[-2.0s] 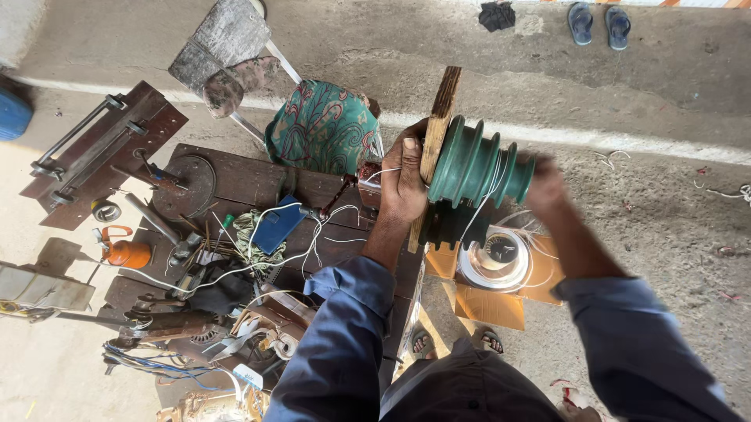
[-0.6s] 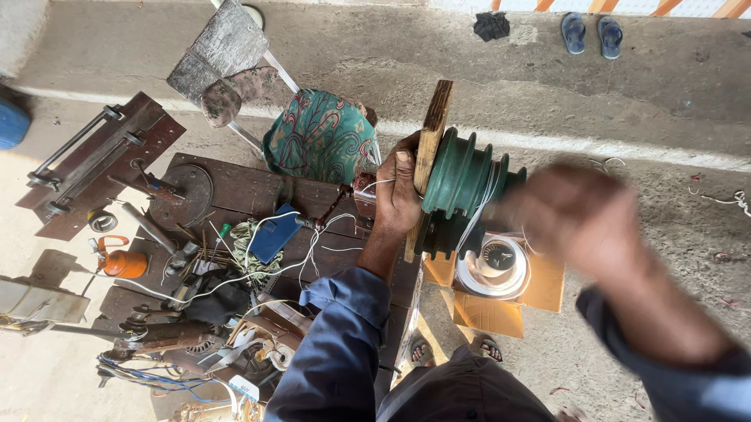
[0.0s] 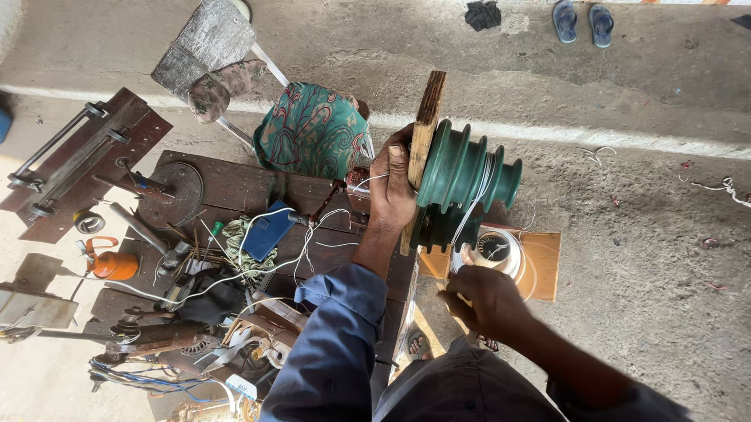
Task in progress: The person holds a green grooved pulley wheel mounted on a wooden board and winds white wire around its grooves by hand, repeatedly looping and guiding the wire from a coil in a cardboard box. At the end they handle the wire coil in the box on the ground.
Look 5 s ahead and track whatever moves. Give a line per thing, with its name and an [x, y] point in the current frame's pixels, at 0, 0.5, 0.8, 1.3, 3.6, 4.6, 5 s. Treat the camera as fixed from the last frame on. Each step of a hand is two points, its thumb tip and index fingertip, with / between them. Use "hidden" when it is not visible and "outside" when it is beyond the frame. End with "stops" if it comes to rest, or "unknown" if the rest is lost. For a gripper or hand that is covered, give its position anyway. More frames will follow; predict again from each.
right hand: [440, 298]/[452, 298] [482, 204]/[479, 195] [447, 297]/[454, 289] [474, 209]/[470, 205] [457, 269]/[461, 274] [507, 227]/[504, 229] [470, 232]/[467, 228]

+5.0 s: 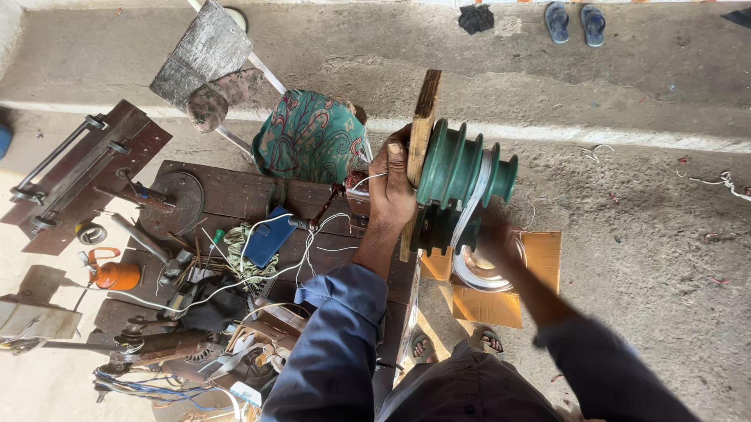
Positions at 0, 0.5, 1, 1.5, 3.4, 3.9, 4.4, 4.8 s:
right hand: [467, 228]/[464, 224] [502, 140]/[499, 135] [491, 224]/[503, 222] [457, 253]/[459, 255] [501, 136]/[525, 136] [450, 288]/[456, 289] [459, 250]/[457, 249] [509, 141]/[526, 140]

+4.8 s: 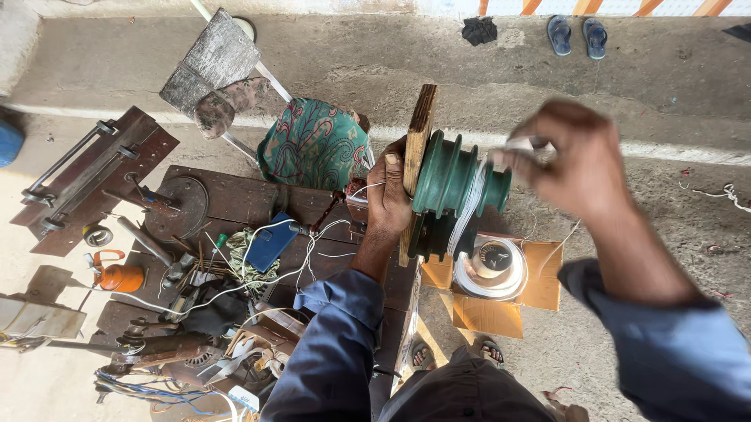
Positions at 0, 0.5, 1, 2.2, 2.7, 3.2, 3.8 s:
right hand: [505, 150]/[522, 149] [454, 295]/[460, 291] [467, 241]/[472, 241] [508, 177]/[516, 174] [451, 297]/[457, 292] [487, 209]/[485, 207] [492, 184]/[511, 184]

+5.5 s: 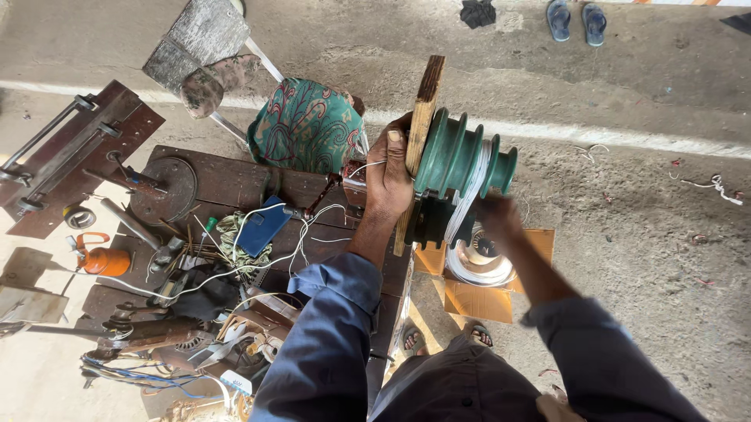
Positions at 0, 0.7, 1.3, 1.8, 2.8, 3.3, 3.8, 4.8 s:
right hand: [470, 204]/[468, 201] [482, 166]/[478, 166] [502, 151]/[514, 149] [448, 276]/[454, 277] [508, 117]/[521, 122] [459, 267]/[472, 268] [458, 232]/[463, 238] [454, 284]/[462, 281]

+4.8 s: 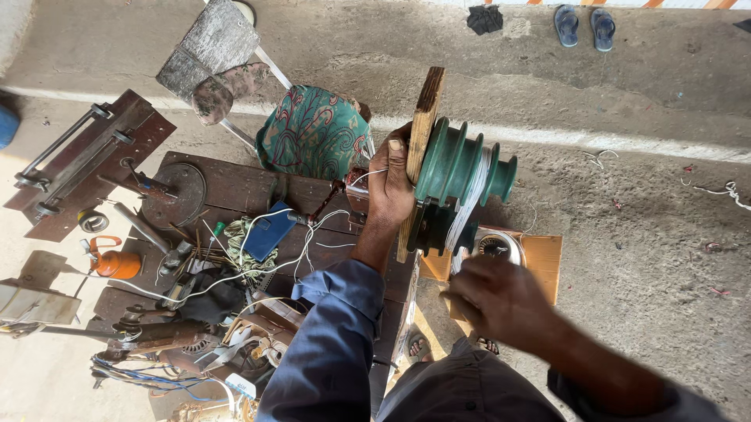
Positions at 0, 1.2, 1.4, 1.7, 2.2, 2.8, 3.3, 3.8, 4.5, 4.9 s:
right hand: [455, 290]/[463, 287] [506, 142]/[493, 149] [468, 215]/[468, 210] [446, 315]/[461, 315] [479, 213]/[467, 206] [502, 132]/[516, 138] [457, 297]/[469, 293] [470, 225]/[475, 230] [487, 180]/[486, 184] [476, 283]/[480, 272]

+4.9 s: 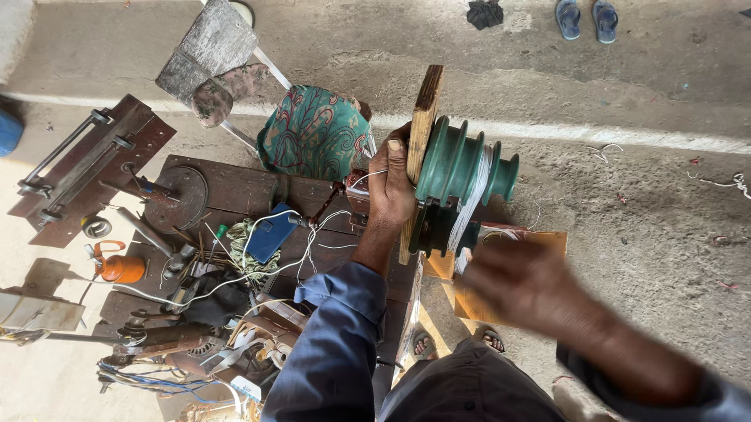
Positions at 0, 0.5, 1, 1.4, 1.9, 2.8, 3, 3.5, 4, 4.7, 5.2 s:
white wire: [474, 196] [479, 196] [475, 195] [477, 196] [475, 195] [475, 195] [479, 195] [474, 195] [478, 194] [483, 196] [505, 213]
green grooved pulley on wooden board: [449, 165] [451, 166] [449, 166] [450, 165] [449, 166] [450, 167] [452, 166] [449, 165] [451, 166] [455, 168] [484, 194]
left hand: [394, 142]/[420, 124] [396, 143]/[420, 125] [394, 142]/[419, 123] [395, 143]/[419, 125] [394, 141]/[419, 123] [394, 142]/[420, 122] [395, 143]/[419, 124] [393, 141]/[419, 122] [396, 141]/[419, 123] [398, 162]/[413, 140] [551, 260]/[542, 253]
right hand: [477, 279]/[481, 267] [462, 264]/[460, 258] [506, 122]/[518, 129] [450, 295]/[461, 300] [482, 187]/[482, 188] [505, 159]/[497, 173] [459, 253]/[460, 262] [505, 134]/[526, 131] [456, 286]/[460, 290] [506, 148]/[519, 157] [536, 168]/[562, 175]

